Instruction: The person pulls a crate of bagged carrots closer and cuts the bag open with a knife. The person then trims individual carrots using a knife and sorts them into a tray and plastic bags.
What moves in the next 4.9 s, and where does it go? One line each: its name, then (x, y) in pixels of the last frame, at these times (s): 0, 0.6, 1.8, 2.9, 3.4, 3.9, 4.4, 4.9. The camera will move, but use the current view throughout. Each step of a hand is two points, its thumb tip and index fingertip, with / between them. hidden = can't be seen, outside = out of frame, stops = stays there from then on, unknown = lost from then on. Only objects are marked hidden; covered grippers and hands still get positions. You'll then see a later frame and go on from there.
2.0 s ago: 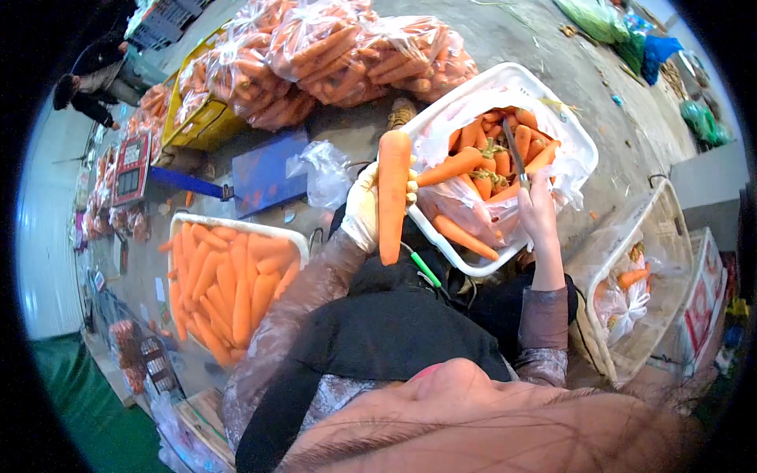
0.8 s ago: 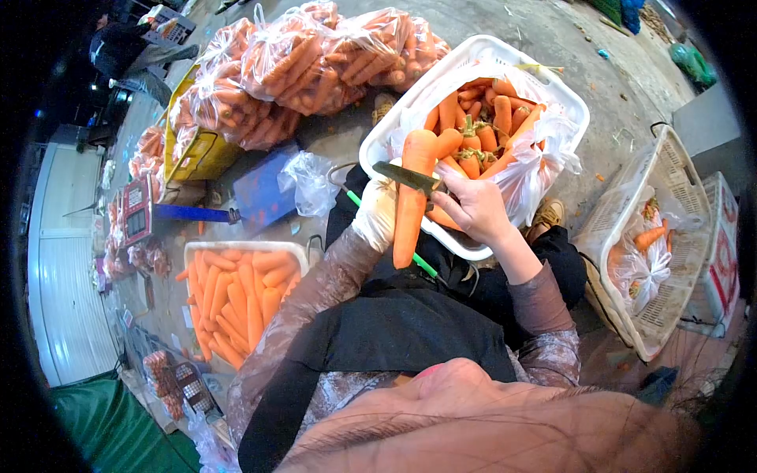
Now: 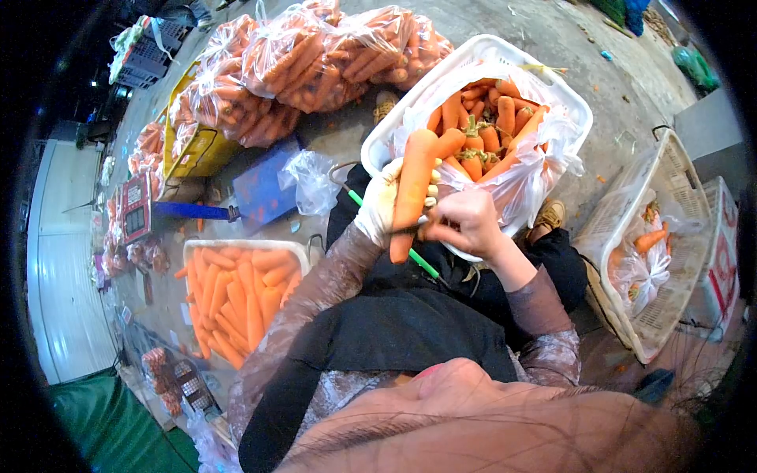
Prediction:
large carrot: (412, 193) (415, 202) (414, 203) (414, 206) (415, 207) (402, 188) (411, 208) (419, 213)
knife with wooden handle: (423, 222) (456, 161) (440, 173) (445, 170) (439, 178) (469, 231) (451, 161) (444, 161)
left hand: (400, 159)/(428, 162) (404, 165)/(437, 170) (403, 167)/(433, 174) (404, 171)/(432, 179) (405, 171)/(433, 176) (377, 155)/(405, 155) (393, 170)/(416, 165) (403, 174)/(419, 166)
right hand: (425, 233)/(450, 221) (459, 174)/(468, 183) (445, 188)/(457, 192) (449, 187)/(470, 200) (441, 194)/(467, 204) (468, 256)/(473, 235) (460, 175)/(459, 180) (457, 174)/(464, 184)

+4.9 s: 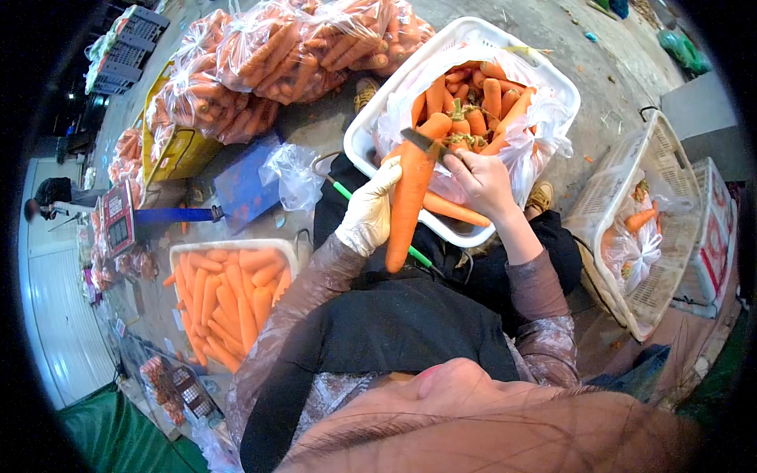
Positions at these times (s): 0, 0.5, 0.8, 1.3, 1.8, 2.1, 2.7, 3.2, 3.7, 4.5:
large carrot: (409, 203) (409, 204) (409, 205) (406, 196) (406, 198) (402, 194) (401, 191) (401, 190) (400, 190) (414, 195)
knife with wooden handle: (433, 148) (435, 147) (423, 160) (426, 168) (427, 165) (417, 180) (426, 168) (435, 158) (431, 163) (424, 164)
left hand: (391, 163)/(407, 154) (393, 165)/(410, 155) (395, 168)/(410, 156) (386, 158)/(408, 153) (384, 160)/(407, 154) (381, 154)/(403, 148) (381, 153)/(402, 147) (385, 153)/(403, 144) (381, 151)/(400, 143) (394, 157)/(414, 151)
right hand: (448, 161)/(455, 171) (449, 157)/(454, 166) (438, 169)/(437, 171) (440, 173)/(448, 174) (436, 170)/(443, 169) (427, 187)/(438, 187) (440, 171)/(453, 175) (444, 165)/(460, 168) (442, 166)/(460, 174) (433, 170)/(443, 172)

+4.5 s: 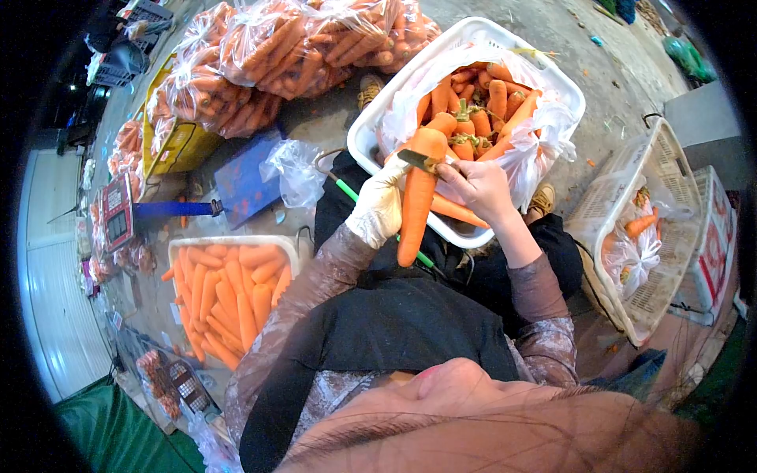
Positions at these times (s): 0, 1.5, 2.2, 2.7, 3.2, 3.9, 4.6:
large carrot: (419, 195) (370, 191) (241, 222) (304, 199) hidden hidden hidden
knife with wooden handle: (429, 164) (437, 147) (345, 139) (299, 139) (315, 148) (310, 172) (306, 181)
clear plastic bag: (291, 171) (291, 171) (291, 171) (272, 173) (272, 196) (266, 216) (267, 218)
pair of trimmed carrots: hidden hidden hidden hidden hidden (248, 322) (212, 263)
left hand: (399, 156)/(419, 151) (351, 146)/(396, 151) (224, 203)/(244, 185) (299, 175)/(312, 179) (312, 192)/(303, 192) (259, 321)/(229, 324) (225, 282)/(205, 261)
right hand: (439, 172)/(448, 173) (445, 152)/(441, 167) (341, 174)/(355, 152) (284, 136)/(284, 138) (304, 146)/(300, 140) (303, 166)/(295, 165) (303, 172)/(289, 169)

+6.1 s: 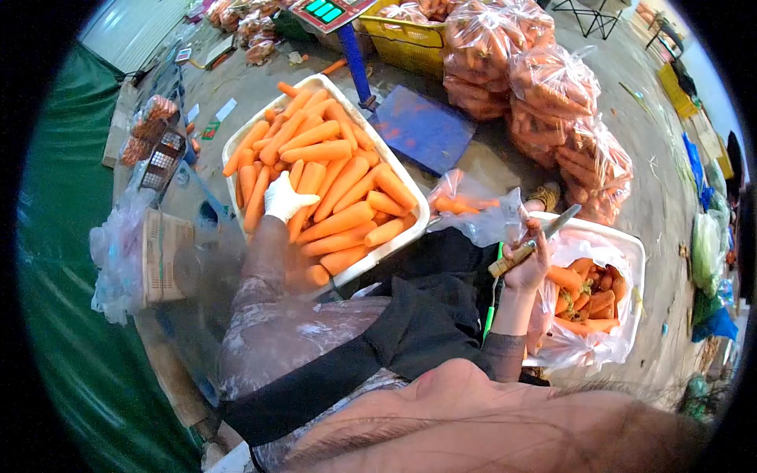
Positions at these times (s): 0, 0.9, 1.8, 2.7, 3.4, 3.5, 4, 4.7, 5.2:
knife with wooden handle: (535, 241) (540, 232) (578, 217) (569, 227) (502, 275) (518, 299) (531, 316) (573, 340) (507, 294)
clear plastic bag: (475, 209) (504, 202) (517, 199) (482, 192) (468, 212) (466, 206) (477, 212) (465, 203) (457, 195)
white basket of bagged untrimmed carrots: (580, 293) (580, 293) (580, 293) (580, 293) (580, 293) (580, 293) (582, 300) (576, 311) (568, 260)
pair of trimmed carrots: (459, 203) (473, 196) hidden hidden hidden hidden hidden hidden hidden
trimmed carrot: (307, 189) (486, 190) (488, 202) hidden hidden hidden hidden hidden hidden
left hand: (314, 199)/(286, 173) (499, 200)/(492, 208) (469, 207)/(466, 195) (425, 159)/(417, 146) (487, 248)/(483, 246) (497, 240)/(497, 239) (510, 255)/(503, 252) (486, 248)/(490, 244) (483, 264)/(483, 260)
right hand: (543, 234)/(532, 221) (556, 229)/(539, 213) (596, 211)/(581, 195) (555, 221)/(554, 216) (492, 273)/(496, 267) (503, 301)/(509, 297) (514, 323)/(508, 333) (551, 345)/(550, 344) (477, 297)/(474, 294)

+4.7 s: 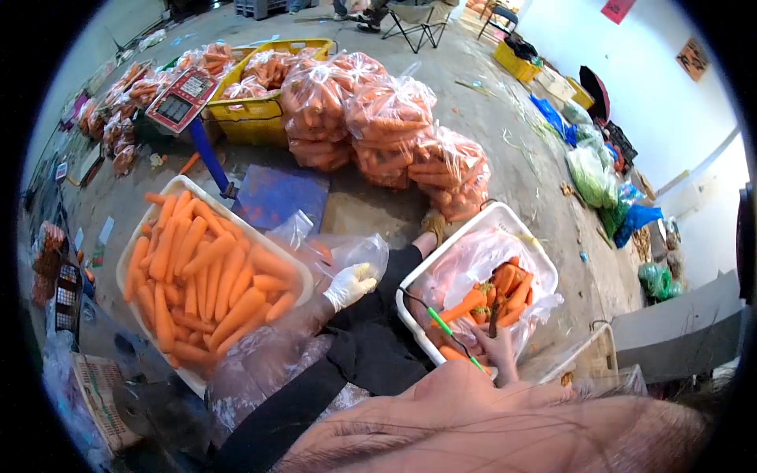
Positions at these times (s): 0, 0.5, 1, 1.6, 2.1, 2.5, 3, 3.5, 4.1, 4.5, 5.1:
knife with wooden handle: (493, 317) (410, 312) (396, 311) (409, 300) (392, 309) (413, 311) (387, 254) (377, 260) (377, 261) (376, 262) (373, 276)
white basket of bagged untrimmed carrots: (480, 293) (474, 277) stops
left hand: (374, 283)/(377, 278) (378, 298)/(377, 294) (378, 297)/(376, 296) (380, 299)/(378, 297) (380, 296)/(377, 296) (381, 297)/(377, 297) (381, 293)/(382, 289) (377, 303)/(381, 294) stops
right hand: (476, 332)/(475, 331) (385, 327)/(382, 326) (376, 331)/(375, 330) (381, 319)/(386, 319) (379, 337)/(373, 327) (396, 305)/(401, 303) (376, 281)/(387, 266) (369, 282)/(375, 277) (369, 284)/(375, 277) (368, 284)/(375, 278) (367, 292)/(372, 285)

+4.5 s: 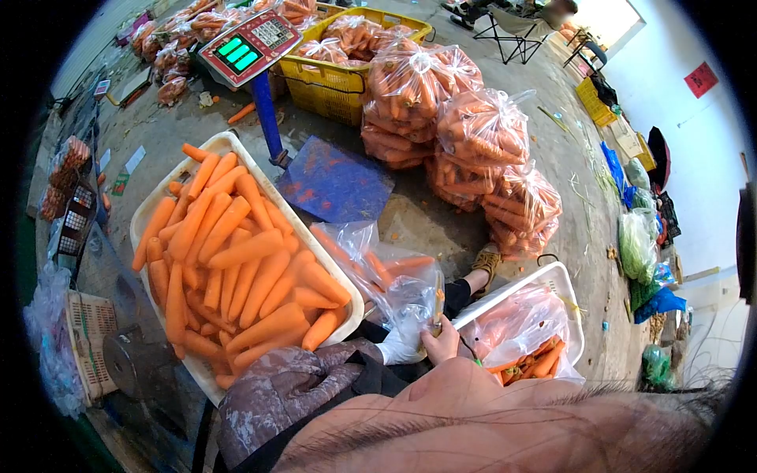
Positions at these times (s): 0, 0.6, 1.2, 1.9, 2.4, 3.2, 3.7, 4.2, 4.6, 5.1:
knife with wooden handle: (438, 307) (427, 318) (436, 341) hidden hidden hidden (429, 387) (430, 387) (431, 385) (491, 337)
clear plastic bag: (384, 276) (393, 278) (397, 292) (403, 294) (404, 296) (402, 302) (402, 307) (406, 311) (412, 315) (436, 317)
left hand: (425, 350)/(432, 342) (427, 351)/(434, 343) (428, 353)/(435, 345) (434, 356)/(439, 349) (431, 355)/(437, 349) (435, 362)/(438, 358) (357, 375)/(355, 349) (287, 365)/(272, 308) (285, 355)/(275, 299) (281, 357)/(270, 304)
right hand: (423, 329)/(431, 322) (417, 333)/(423, 326) (420, 342)/(424, 336) (436, 351)/(434, 353) (434, 351)/(432, 351) (422, 359)/(422, 355) (428, 366)/(428, 372) (429, 364)/(429, 362) (431, 363)/(430, 359) (506, 312)/(499, 322)

